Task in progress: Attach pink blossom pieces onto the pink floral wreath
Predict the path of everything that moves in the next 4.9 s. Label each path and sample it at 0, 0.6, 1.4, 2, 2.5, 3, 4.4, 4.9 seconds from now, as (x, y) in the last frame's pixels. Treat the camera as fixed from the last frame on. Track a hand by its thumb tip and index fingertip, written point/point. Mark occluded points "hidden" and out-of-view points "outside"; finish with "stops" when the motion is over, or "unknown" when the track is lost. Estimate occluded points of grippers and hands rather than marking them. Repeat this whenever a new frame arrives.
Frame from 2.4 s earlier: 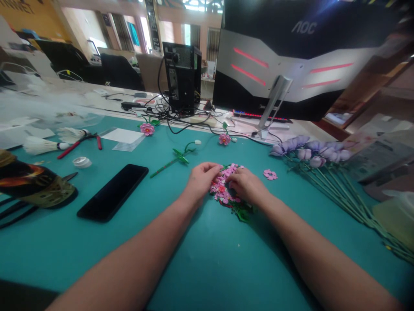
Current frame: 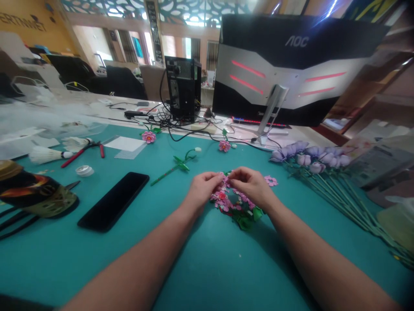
left hand: (227, 176)/(225, 179) (226, 180)/(223, 179) (223, 180)/(221, 181) (224, 182)/(223, 183) (224, 182)/(223, 184) (222, 184)/(223, 187) (225, 183)/(222, 185) (229, 179)/(226, 179)

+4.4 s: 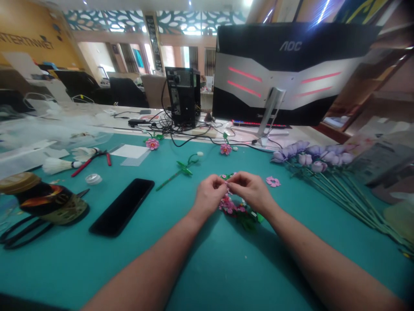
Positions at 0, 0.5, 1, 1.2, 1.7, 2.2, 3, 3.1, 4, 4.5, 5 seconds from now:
left hand: (228, 185)/(225, 187) (231, 181)/(229, 181) (230, 183)/(226, 183) (225, 180)/(222, 179) (224, 179)/(222, 179) (223, 181)/(222, 181) (224, 181)/(222, 181) (224, 180)/(222, 181) (225, 181)/(223, 182) (224, 184)/(222, 182) (229, 181)/(227, 178)
right hand: (228, 184)/(228, 184) (234, 177)/(230, 177) (231, 181)/(225, 180) (238, 178)/(233, 179) (232, 191)/(232, 193) (233, 194)/(233, 195) (232, 194)/(233, 196) (232, 194)/(234, 195) (233, 182)/(232, 184) (227, 185)/(226, 181) (228, 182)/(229, 182)

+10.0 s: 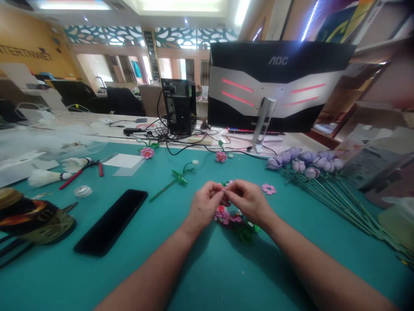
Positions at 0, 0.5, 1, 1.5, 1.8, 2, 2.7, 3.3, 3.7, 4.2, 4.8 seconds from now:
small pink blossom piece: (224, 190) (225, 189) (225, 186) (226, 188) (226, 189) (224, 190) (218, 188) stops
left hand: (228, 191)/(225, 191) (229, 191)/(226, 190) (224, 188)/(222, 186) (227, 189)/(226, 187) (228, 190)/(225, 189) (228, 190)/(225, 190) (220, 186)/(217, 187) (216, 187)/(219, 184) (218, 188)/(220, 185) stops
right hand: (227, 192)/(227, 195) (227, 190)/(228, 194) (229, 187)/(228, 189) (229, 189)/(228, 191) (229, 192)/(227, 194) (227, 192)/(228, 195) (231, 194)/(227, 196) (228, 202)/(227, 204) (230, 203)/(229, 204) (233, 199)/(231, 201) (232, 199)/(227, 200)

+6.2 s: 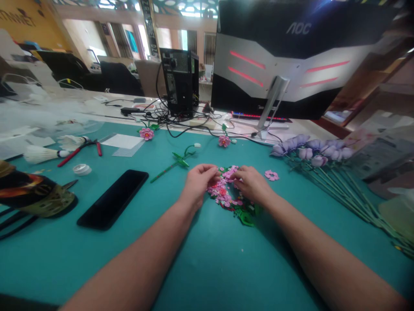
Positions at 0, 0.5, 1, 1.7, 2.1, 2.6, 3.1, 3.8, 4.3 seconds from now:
small pink blossom piece: (217, 170) (217, 171) (219, 171) (220, 171) (223, 171) stops
right hand: (236, 180)/(230, 180) (230, 184)/(229, 183) (228, 183)/(229, 184) (233, 181)/(229, 182) (233, 175)/(230, 177) (231, 174)/(227, 176) (230, 177)/(222, 175) (231, 173)/(224, 172) (226, 177)/(226, 175)

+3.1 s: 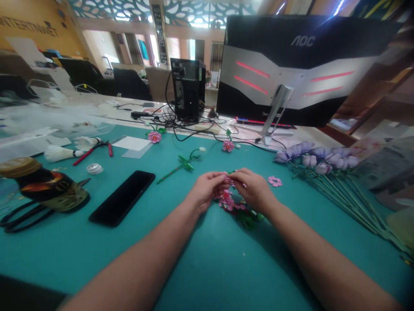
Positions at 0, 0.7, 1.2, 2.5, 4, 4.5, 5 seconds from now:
small pink blossom piece: (228, 176) (228, 176) (228, 177) (230, 179) (284, 179) (280, 177) hidden
left hand: (226, 179)/(227, 176) (229, 177)/(228, 176) (228, 177)/(228, 175) (232, 180)/(232, 180) (231, 175)/(227, 176) (231, 174)/(227, 176) (223, 166)/(218, 182)
right hand: (234, 181)/(226, 179) (235, 177)/(228, 176) (230, 181)/(230, 179) (231, 181)/(233, 181) (287, 180)/(282, 179) (286, 177)/(278, 175) (268, 166)/(259, 167)

